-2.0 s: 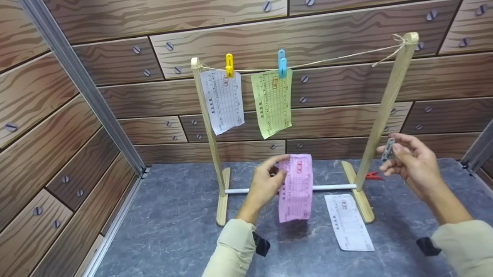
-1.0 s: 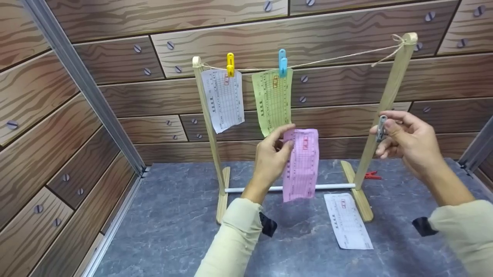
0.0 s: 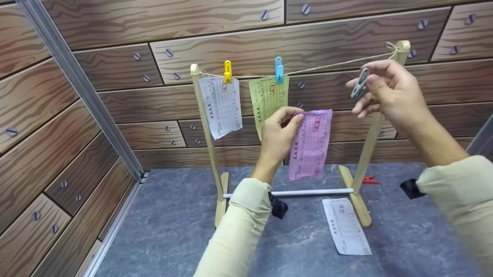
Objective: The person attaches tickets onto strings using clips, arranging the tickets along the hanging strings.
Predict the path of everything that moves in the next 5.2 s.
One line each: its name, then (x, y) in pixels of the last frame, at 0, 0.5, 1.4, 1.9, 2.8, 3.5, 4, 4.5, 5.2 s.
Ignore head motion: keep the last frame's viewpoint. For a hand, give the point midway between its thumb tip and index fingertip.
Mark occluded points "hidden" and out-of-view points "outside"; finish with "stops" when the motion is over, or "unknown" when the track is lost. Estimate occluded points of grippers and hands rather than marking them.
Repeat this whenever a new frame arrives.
pink paper ticket: (311, 145) (314, 117) (321, 107) (320, 105) (319, 113) (316, 107) stops
gray clothespin: (360, 84) (362, 72) (359, 54) (341, 55) (328, 67) stops
left hand: (308, 119) (309, 97) (308, 78) (310, 80) (310, 85) (309, 80) (303, 109) (300, 139) (307, 170)
right hand: (366, 80) (370, 68) (368, 49) (347, 45) (329, 65) (359, 53) (404, 78) (411, 113) (383, 166)

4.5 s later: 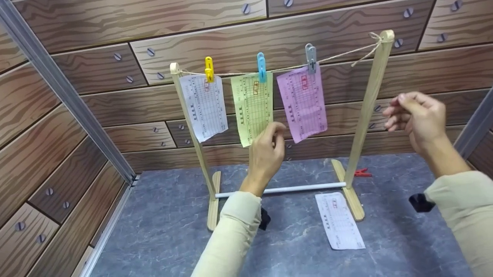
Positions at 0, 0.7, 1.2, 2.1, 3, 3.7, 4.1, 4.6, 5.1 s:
white paper ticket: (339, 221) (339, 221) (339, 221) (338, 226) (333, 227) (340, 222) (341, 224) (336, 227) (333, 229)
red clothespin: (362, 173) (362, 173) (362, 172) (375, 174) (377, 183) (379, 184) (383, 190) stops
left hand: (288, 135) (298, 166) (316, 202) (322, 207) (319, 207) (319, 208) (318, 207) (313, 208) (310, 206)
right hand: (398, 104) (374, 158) (369, 174) (381, 180) (389, 186) stops

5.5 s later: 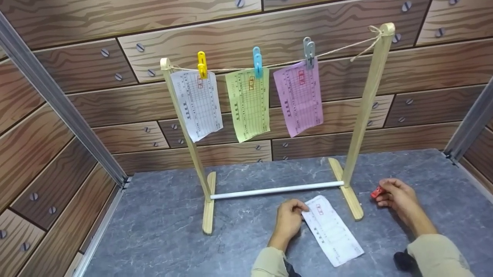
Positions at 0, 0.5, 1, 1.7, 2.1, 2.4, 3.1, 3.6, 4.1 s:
white paper ticket: (331, 230) (327, 230) (323, 202) (334, 158) (336, 126) (338, 113) (354, 93) (352, 87) (353, 87)
red clothespin: (377, 192) (376, 180) (386, 153) (389, 116) (392, 86) (394, 66) (390, 9) outside outside
left hand: (308, 212) (312, 207) (315, 185) (324, 138) (333, 107) (334, 91) (346, 61) (341, 54) (355, 53)
right hand: (382, 184) (383, 174) (391, 153) (394, 117) (396, 88) (398, 66) (392, 13) (387, 4) (384, 2)

